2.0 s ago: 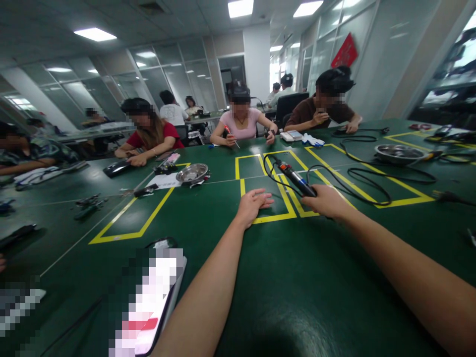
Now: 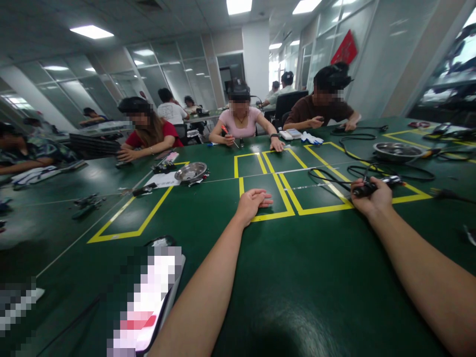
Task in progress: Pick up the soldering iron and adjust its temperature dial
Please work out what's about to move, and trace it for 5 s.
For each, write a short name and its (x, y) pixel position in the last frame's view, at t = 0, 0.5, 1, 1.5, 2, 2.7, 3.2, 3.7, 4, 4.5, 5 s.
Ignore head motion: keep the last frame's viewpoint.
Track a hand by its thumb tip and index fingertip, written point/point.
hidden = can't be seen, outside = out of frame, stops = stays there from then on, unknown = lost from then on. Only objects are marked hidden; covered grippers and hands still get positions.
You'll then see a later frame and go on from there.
black corded soldering iron with blue band: (370, 187) (368, 187) (329, 190) (291, 194) stops

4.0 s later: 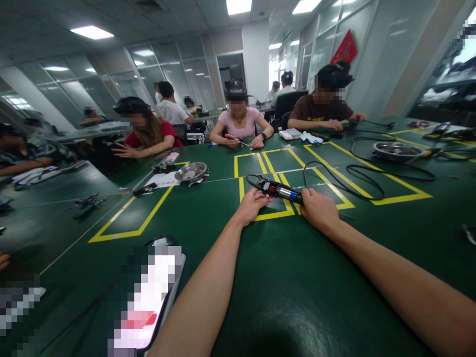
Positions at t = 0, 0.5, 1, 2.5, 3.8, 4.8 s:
black corded soldering iron with blue band: (292, 194) (292, 194) (292, 195) (290, 196) (285, 196) (360, 180)
left hand: (271, 200)/(268, 189) (271, 199)/(268, 190) (272, 199)/(268, 190) (270, 195)/(266, 190) (266, 192)/(264, 186) (269, 198)/(268, 192)
right hand: (301, 203)/(305, 199) (301, 203)/(304, 199) (301, 203)/(304, 199) (299, 204)/(302, 200) (293, 207)/(296, 201) (355, 173)/(354, 179)

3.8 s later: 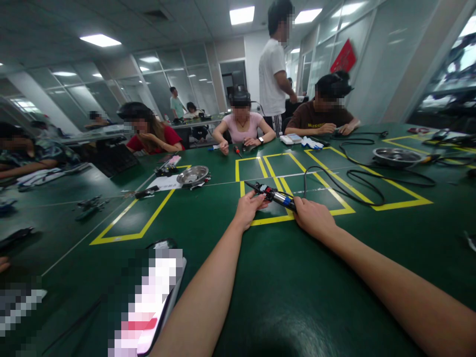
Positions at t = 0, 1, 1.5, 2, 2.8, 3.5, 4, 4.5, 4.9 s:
black corded soldering iron with blue band: (286, 200) (359, 185) (366, 190) (363, 188) (294, 194) (290, 199) stops
left hand: (266, 196)/(264, 190) (270, 201)/(269, 196) (268, 196)/(268, 198) (267, 196)/(264, 198) (263, 191)/(265, 195) (272, 203)/(266, 198) stops
right hand: (293, 210)/(296, 205) (354, 178)/(354, 184) (365, 183)/(366, 184) (357, 182)/(358, 185) (301, 203)/(304, 195) (304, 206)/(303, 201) stops

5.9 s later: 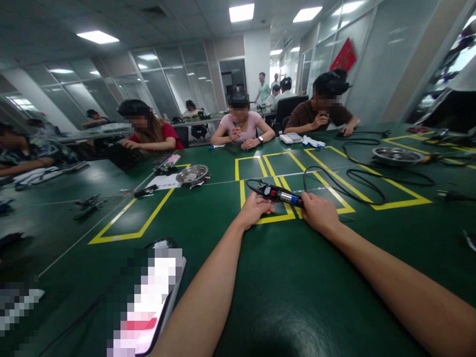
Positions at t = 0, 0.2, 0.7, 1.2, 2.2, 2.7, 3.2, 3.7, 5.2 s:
black corded soldering iron with blue band: (291, 198) (290, 197) (291, 197) (292, 198) (291, 196) (292, 198) (289, 198) (283, 199) (373, 190)
left hand: (273, 205)/(268, 194) (273, 204)/(268, 194) (274, 204)/(268, 194) (273, 204)/(268, 193) (273, 203)/(267, 194) (274, 202)/(267, 194) (272, 200)/(267, 193) (264, 193)/(260, 190) (270, 199)/(265, 193)
right hand: (303, 206)/(304, 200) (303, 206)/(304, 200) (303, 205)/(304, 200) (303, 205)/(304, 200) (303, 205)/(304, 201) (303, 206)/(304, 201) (302, 205)/(302, 201) (289, 211)/(295, 207) (371, 182)/(374, 182)

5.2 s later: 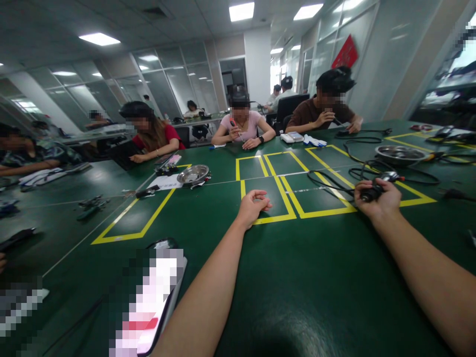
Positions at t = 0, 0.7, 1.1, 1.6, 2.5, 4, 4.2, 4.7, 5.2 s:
black corded soldering iron with blue band: (375, 189) (369, 190) (326, 178) (290, 198) stops
right hand: (373, 181)/(376, 182) (364, 183)/(367, 186) (317, 187)/(320, 188) (299, 207)/(300, 201) (301, 207)/(305, 203) stops

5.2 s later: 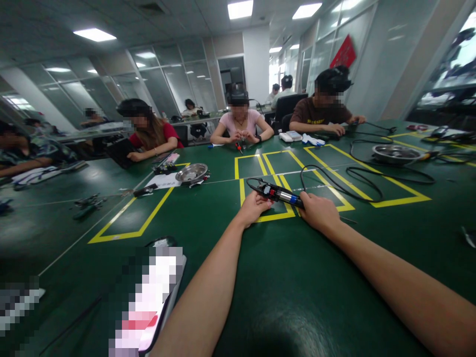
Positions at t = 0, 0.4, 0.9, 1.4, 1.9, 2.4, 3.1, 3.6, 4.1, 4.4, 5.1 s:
left hand: (275, 206)/(269, 193) (275, 205)/(269, 193) (273, 204)/(270, 194) (274, 205)/(269, 194) (273, 205)/(270, 194) (274, 205)/(269, 194) (273, 202)/(269, 195) (272, 201)/(268, 193) (265, 193)/(262, 189) (264, 193)/(262, 185) (264, 191)/(265, 185)
right hand: (299, 207)/(303, 202) (299, 207)/(304, 202) (299, 206)/(304, 202) (299, 207)/(303, 202) (299, 207)/(304, 202) (299, 206)/(304, 202) (299, 206)/(303, 202) (299, 207)/(303, 203) (292, 211)/(295, 206) (289, 212)/(293, 205) (294, 212)/(296, 207)

